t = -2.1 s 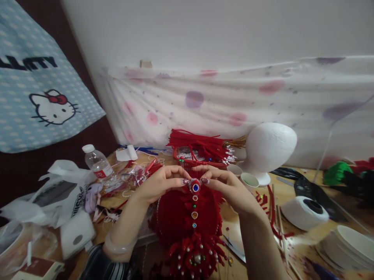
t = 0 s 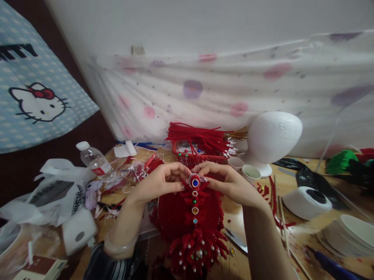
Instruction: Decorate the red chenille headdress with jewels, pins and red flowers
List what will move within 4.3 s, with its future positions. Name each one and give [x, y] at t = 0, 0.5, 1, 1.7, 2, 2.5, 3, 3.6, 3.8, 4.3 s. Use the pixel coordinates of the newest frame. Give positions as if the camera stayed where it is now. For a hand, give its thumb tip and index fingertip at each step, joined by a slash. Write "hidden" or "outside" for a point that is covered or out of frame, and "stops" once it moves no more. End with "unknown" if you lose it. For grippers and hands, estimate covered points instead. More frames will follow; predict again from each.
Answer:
left hand: [187, 189]/[191, 178] [191, 184]/[191, 179] [180, 163]/[179, 162] [192, 169]/[191, 168] [190, 166]/[192, 169] [184, 163]/[193, 173] [185, 162]/[191, 172] [183, 160]/[186, 165] [180, 159]/[182, 162] [188, 174]/[188, 166]
right hand: [200, 181]/[199, 182] [205, 176]/[201, 177] [214, 159]/[209, 161] [196, 168]/[196, 171] [194, 171]/[193, 174] [193, 172]/[193, 172] [194, 172]/[193, 171] [212, 160]/[207, 156] [212, 157]/[200, 166] [199, 180]/[198, 174]

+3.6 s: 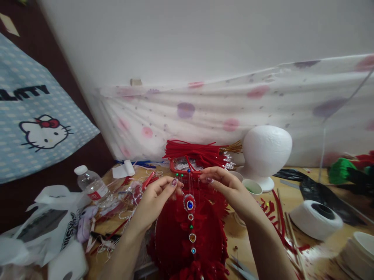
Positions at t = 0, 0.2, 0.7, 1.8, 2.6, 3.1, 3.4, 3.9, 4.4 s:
bunch of bead-tipped wire pins: [193, 177] [190, 178] [189, 178] [179, 187] [186, 183] [185, 180] stops
left hand: [178, 181]/[182, 186] [175, 180]/[177, 182] [183, 195]/[184, 187] [183, 236]/[182, 218] [180, 231]/[178, 216] [171, 229]/[175, 218] [176, 240]/[179, 213] [180, 238]/[179, 217] [180, 237]/[178, 217]
right hand: [206, 180]/[202, 175] [206, 176]/[195, 185] [194, 202]/[193, 195] [191, 224]/[190, 215] [196, 220]/[197, 219] [207, 215]/[205, 213] [210, 238]/[217, 235] [204, 239]/[209, 239] [204, 237]/[209, 242]

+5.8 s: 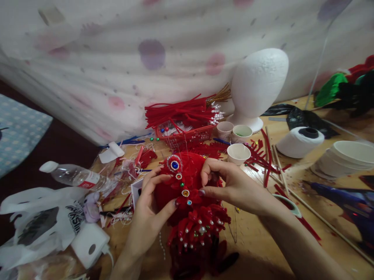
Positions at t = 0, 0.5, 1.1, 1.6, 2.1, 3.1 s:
left hand: [176, 197]/[170, 179] [176, 197]/[170, 181] [177, 196]/[170, 179] [177, 198]/[169, 180] [178, 196]/[170, 180] [178, 206]/[170, 180]
right hand: [201, 191]/[207, 186] [201, 193]/[206, 186] [199, 193]/[204, 187] [196, 190]/[206, 186] [195, 193]/[207, 183] [201, 199]/[210, 192]

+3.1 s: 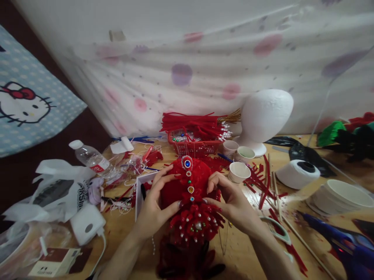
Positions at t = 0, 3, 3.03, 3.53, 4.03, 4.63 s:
bunch of bead-tipped wire pins: hidden [244, 248] [242, 248] [237, 251] [159, 206] [174, 162]
bunch of bead-tipped wire pins: [182, 145] hidden hidden hidden hidden [210, 150]
left hand: [181, 200]/[178, 177] outside/[265, 271] outside/[264, 273] outside [162, 219]/[160, 213] [179, 190]/[175, 187]
right hand: [202, 198]/[210, 194] [254, 246]/[247, 254] [250, 247]/[245, 255] [265, 213]/[268, 221] [264, 203]/[266, 213] [203, 172]/[207, 175]

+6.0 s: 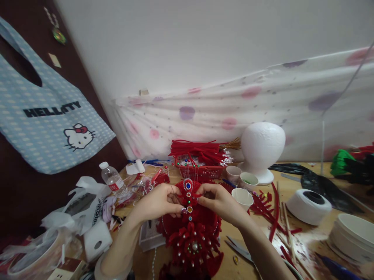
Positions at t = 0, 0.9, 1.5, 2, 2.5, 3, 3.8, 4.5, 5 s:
bunch of bead-tipped wire pins: [181, 175] [177, 177] [170, 177] [171, 178] [181, 171] [183, 171] [177, 174] stops
bunch of bead-tipped wire pins: [202, 176] [207, 173] [207, 175] [207, 175] [205, 174] [203, 174] [210, 169] [209, 171] [207, 171]
left hand: [184, 211]/[186, 205] [181, 201]/[179, 196] [179, 198]/[175, 197] [177, 201]/[177, 198] [175, 196]/[175, 196] [180, 195]/[179, 195] [176, 187]/[177, 188] [179, 189]/[178, 189] [181, 192]/[180, 192]
right hand: [195, 199]/[199, 202] [197, 192]/[202, 194] [197, 194]/[202, 195] [195, 195]/[201, 196] [195, 194]/[201, 197] [195, 195]/[201, 197] [199, 183]/[204, 187] [196, 187]/[200, 194] [197, 187]/[200, 194]

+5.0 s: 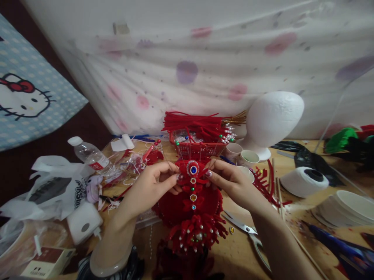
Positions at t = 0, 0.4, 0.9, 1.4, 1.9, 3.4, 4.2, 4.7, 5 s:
bunch of bead-tipped wire pins: [179, 153] [155, 149] [201, 218] [201, 205] [141, 144] [129, 167] [165, 195] [136, 161] [141, 154]
bunch of bead-tipped wire pins: [219, 152] [252, 140] [212, 189] [204, 183] [218, 152] [259, 131] [192, 184] [247, 140] [220, 148]
left hand: [183, 177]/[182, 177] [151, 164]/[149, 165] [236, 236]/[239, 242] [220, 215]/[235, 225] [157, 162]/[155, 152] [151, 173]/[158, 180] [207, 206]/[223, 203] [149, 170]/[154, 160] [166, 165]/[166, 161]
right hand: [205, 172]/[207, 179] [229, 159]/[229, 170] [214, 244]/[221, 272] [221, 227]/[218, 231] [211, 171]/[215, 165] [238, 162]/[235, 180] [201, 210]/[207, 214] [227, 164]/[231, 166] [206, 170]/[212, 168]

